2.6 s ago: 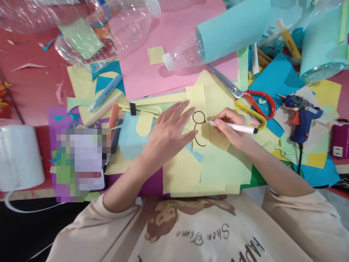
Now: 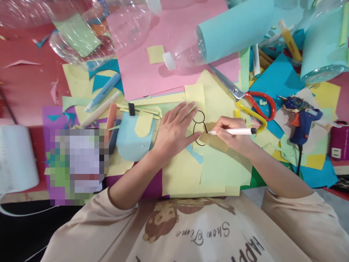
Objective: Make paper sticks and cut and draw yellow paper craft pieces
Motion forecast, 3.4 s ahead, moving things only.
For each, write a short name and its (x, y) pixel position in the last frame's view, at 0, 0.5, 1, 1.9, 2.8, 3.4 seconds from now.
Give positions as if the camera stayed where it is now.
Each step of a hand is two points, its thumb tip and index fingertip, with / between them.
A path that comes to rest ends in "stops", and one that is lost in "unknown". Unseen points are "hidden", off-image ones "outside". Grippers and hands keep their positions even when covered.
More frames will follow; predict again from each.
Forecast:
white marker with black tip: (232, 132) (234, 131) (229, 138) (231, 134) (238, 123) (235, 127)
yellow paper strip with black drawing: (197, 118) (195, 116) (195, 115) (195, 116) (201, 126) (207, 145)
left hand: (200, 131)/(199, 109) (198, 128)/(196, 106) (199, 132)/(195, 107) (199, 132)/(195, 107) (199, 135)/(205, 126) (199, 158)/(208, 144)
right hand: (214, 130)/(220, 136) (217, 128)/(224, 135) (213, 137)/(217, 144) (214, 132)/(219, 138) (223, 116)/(224, 123) (216, 123)/(222, 130)

